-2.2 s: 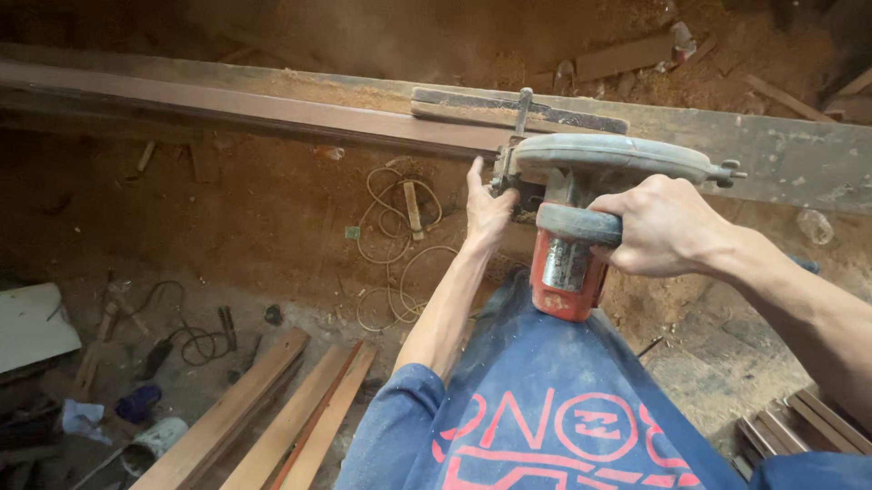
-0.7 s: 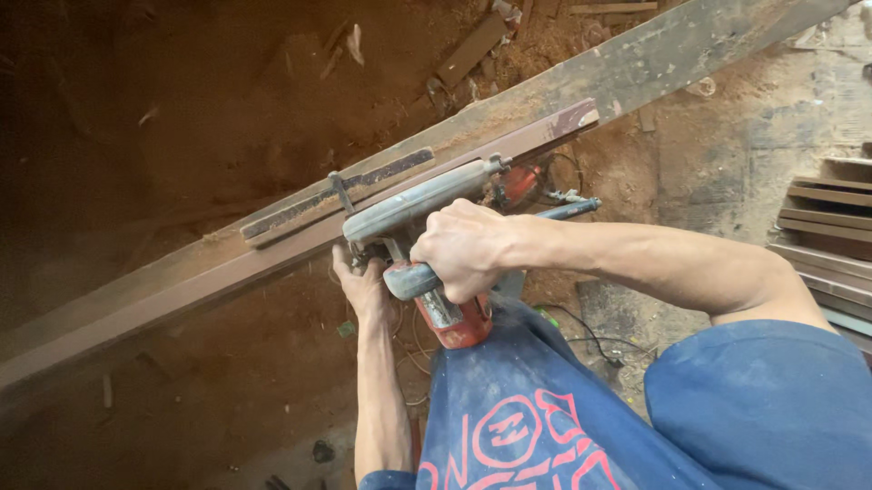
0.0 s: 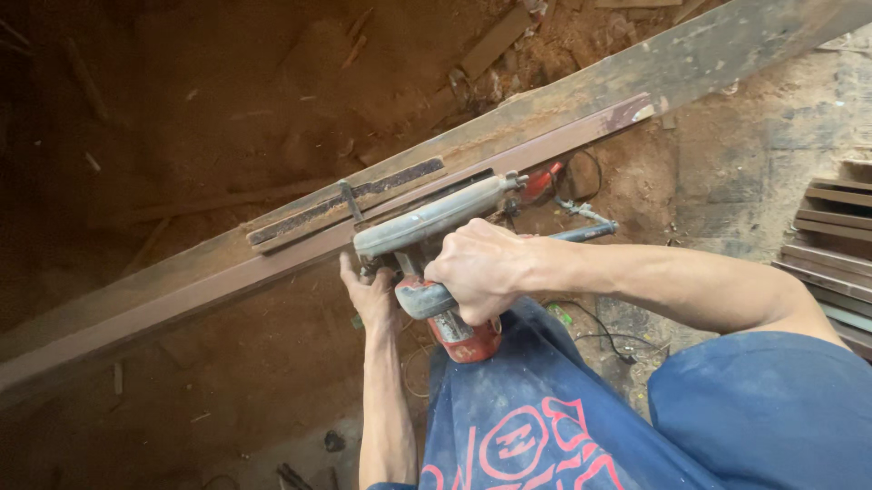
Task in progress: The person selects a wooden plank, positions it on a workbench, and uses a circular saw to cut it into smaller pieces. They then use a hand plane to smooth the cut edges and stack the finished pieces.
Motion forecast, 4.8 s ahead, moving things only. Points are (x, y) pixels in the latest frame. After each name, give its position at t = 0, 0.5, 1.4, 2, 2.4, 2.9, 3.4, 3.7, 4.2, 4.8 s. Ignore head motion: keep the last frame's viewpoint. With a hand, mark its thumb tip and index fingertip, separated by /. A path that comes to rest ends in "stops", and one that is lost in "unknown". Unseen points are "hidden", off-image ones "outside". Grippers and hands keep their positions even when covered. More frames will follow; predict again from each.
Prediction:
red and grey circular saw: (433, 252) (427, 267) (358, 288) (289, 325) (254, 335) (250, 334) (219, 331) (203, 336) (169, 356) (111, 381)
left hand: (388, 270)/(346, 251) (381, 275)/(345, 258) (330, 294)/(290, 282) (263, 325)/(227, 306) (235, 337)/(208, 308) (235, 332)/(208, 307) (217, 327)/(184, 312) (200, 336)/(171, 319) (167, 351)/(143, 335) (113, 374)/(94, 355)
right hand: (474, 301)/(461, 287) (442, 320)/(419, 299) (383, 331)/(364, 312) (283, 388)/(261, 369) (246, 409)/(231, 387) (233, 405)/(217, 387) (192, 399)/(190, 376) (180, 402)/(174, 377) (137, 425)/(123, 400) (64, 455)/(57, 428)

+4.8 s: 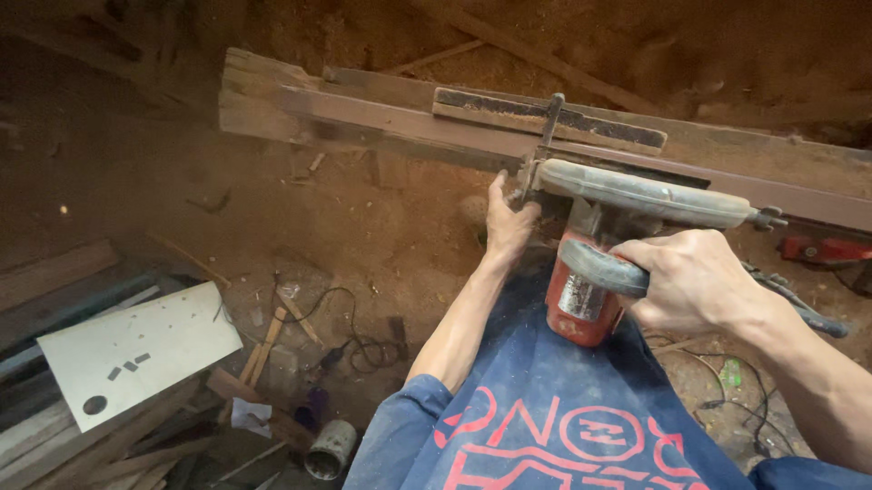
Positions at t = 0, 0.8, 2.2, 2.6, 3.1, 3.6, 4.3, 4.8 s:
red and grey circular saw: (613, 229) (512, 213) (323, 165) (272, 139) (228, 121) (182, 114) (557, 404) outside
left hand: (536, 204)/(506, 169) (455, 191)/(432, 160) (310, 156)/(303, 143) (256, 131)/(261, 116) (205, 120)/(227, 110) (246, 70)/(265, 58) (433, 198)/(438, 167) (667, 285)/(664, 261)
right hand: (624, 292)/(609, 256) (508, 267)/(492, 231) (296, 216)/(302, 196) (229, 195)/(237, 179) (185, 186)/(191, 174) (188, 199)/(178, 169) (506, 435)/(533, 402) outside

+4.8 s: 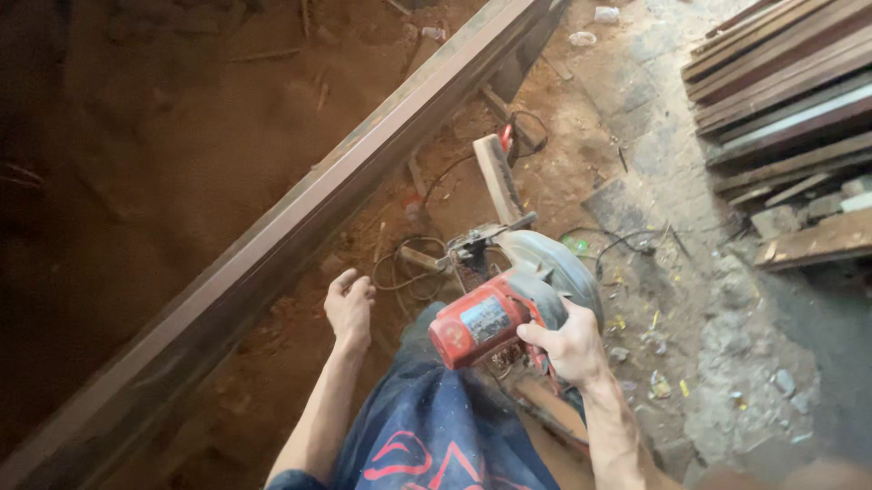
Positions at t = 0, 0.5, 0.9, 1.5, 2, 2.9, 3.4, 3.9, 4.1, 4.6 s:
red and grey circular saw: (520, 293) (620, 110) outside outside outside outside outside stops
long reddish-brown wooden plank: (320, 197) (320, 197) (373, 193) (372, 192) (388, 176) (412, 124) (415, 115) (422, 118) (418, 119) (425, 110)
left hand: (365, 279)/(355, 272) (473, 129)/(462, 128) (455, 60)/(462, 94) (453, 65)/(442, 117) (466, 59)/(455, 109) outside/(525, 35) outside/(523, 36) (514, 47)/(509, 12) (506, 57)/(495, 29) (509, 54)/(500, 29)
right hand: (523, 328)/(524, 310) (628, 139)/(626, 132) (670, 14)/(668, 8) outside outside outside outside stops

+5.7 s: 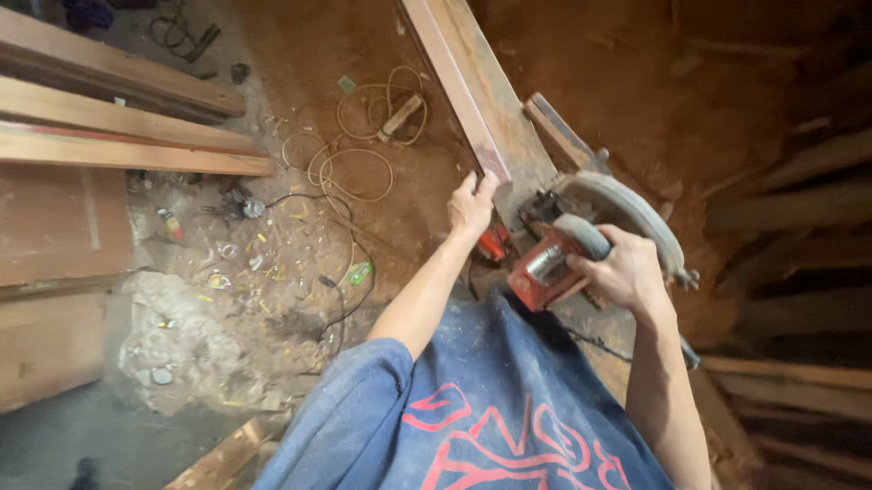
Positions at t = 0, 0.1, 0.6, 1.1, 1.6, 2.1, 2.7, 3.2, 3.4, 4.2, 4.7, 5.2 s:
red and grey circular saw: (583, 234) (587, 229) (594, 233) (583, 230) (606, 304) stops
long reddish-brown wooden plank: (454, 84) (465, 97) (474, 114) (464, 116) (478, 154) (478, 154) (478, 154) (478, 154) (478, 154) (478, 154) (478, 154) (488, 112)
red electric hand planer: (493, 242) (493, 242) (493, 242) (493, 242) (493, 242) (493, 242) (493, 242) (478, 230) (471, 239) (412, 245) (498, 212) (491, 178)
left hand: (493, 176)/(476, 173) (491, 172)/(485, 172) (485, 176)/(473, 171) (493, 177)/(488, 178) (453, 260)/(454, 259) (456, 261)/(456, 258) (423, 289)/(424, 290) (446, 301)/(447, 301) (442, 301)/(442, 299) (354, 235)/(351, 233) (437, 216)/(438, 202) (448, 159)/(485, 157)
right hand: (572, 260)/(583, 233) (571, 257)/(586, 230) (570, 259)/(589, 232) (568, 262)/(577, 240) (590, 343)/(606, 322) (523, 297)/(530, 291) (460, 272)/(471, 270) (476, 241)/(482, 230) (466, 251)/(472, 237) (407, 288)/(408, 274) (490, 245)/(496, 236) (495, 204)/(502, 201)

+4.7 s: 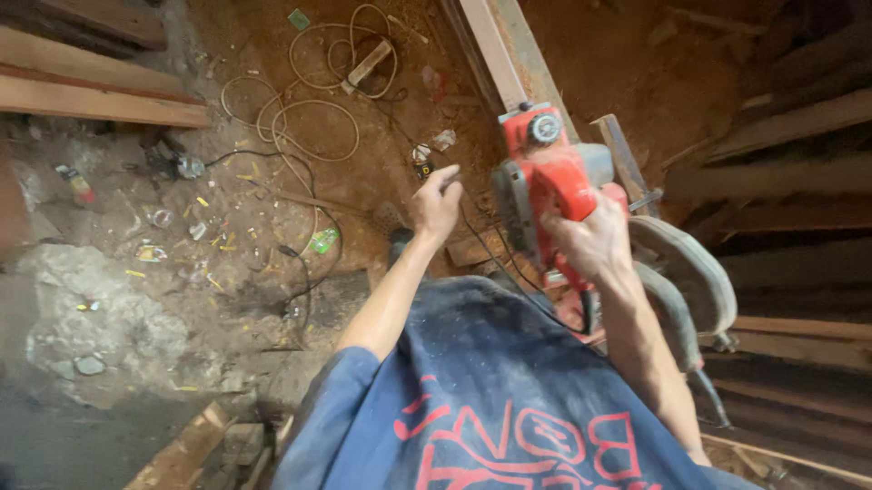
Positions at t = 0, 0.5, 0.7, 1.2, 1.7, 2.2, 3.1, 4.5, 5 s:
long reddish-brown wooden plank: (490, 52) (493, 58) (481, 54) (524, 135) outside stops
red electric hand planer: (556, 184) (546, 147) (537, 118) (517, 80) (497, 43) outside outside outside outside
left hand: (455, 184)/(452, 168) (461, 120)/(497, 118) (461, 122)/(500, 120) (472, 129)/(494, 129) (542, 182)/(500, 136) (522, 100)/(487, 75) (487, 24)/outside outside outside
right hand: (548, 220)/(551, 210) (551, 175)/(558, 171) (538, 143)/(542, 142) unknown

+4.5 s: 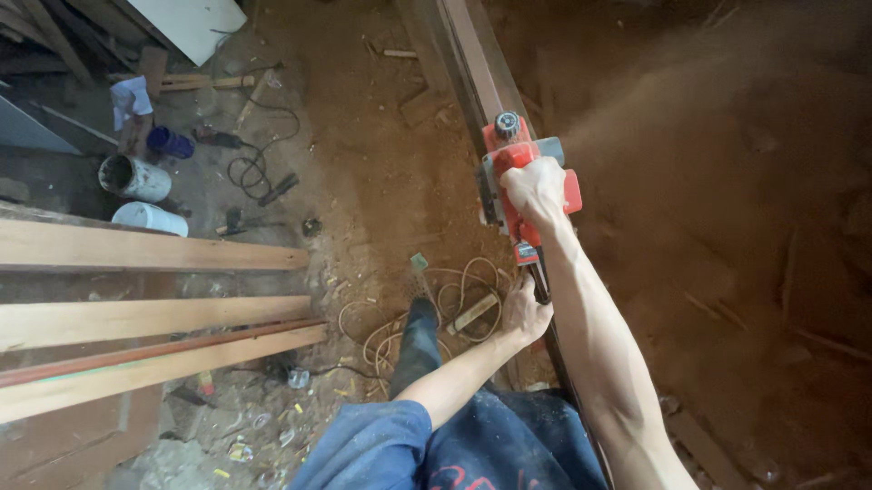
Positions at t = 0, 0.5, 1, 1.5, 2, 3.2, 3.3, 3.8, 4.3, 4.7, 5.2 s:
red electric hand planer: (520, 184) (493, 111) (466, 33) outside outside outside outside outside (447, 203) (310, 380) outside
left hand: (559, 293)/(536, 272) (541, 226)/(510, 206) (519, 163)/(492, 136) (505, 128)/(482, 115) (487, 68)/(467, 57) (476, 39)/(462, 33) (477, 43)/(462, 35) (391, 100)/(386, 108) (286, 148)/(287, 152) (342, 176)/(345, 172) (395, 326)/(402, 318)
right hand: (509, 176)/(523, 178) (483, 102)/(498, 106) (461, 32)/(472, 39) outside outside outside outside outside (409, 198)/(435, 208) (318, 387)/(324, 397) outside

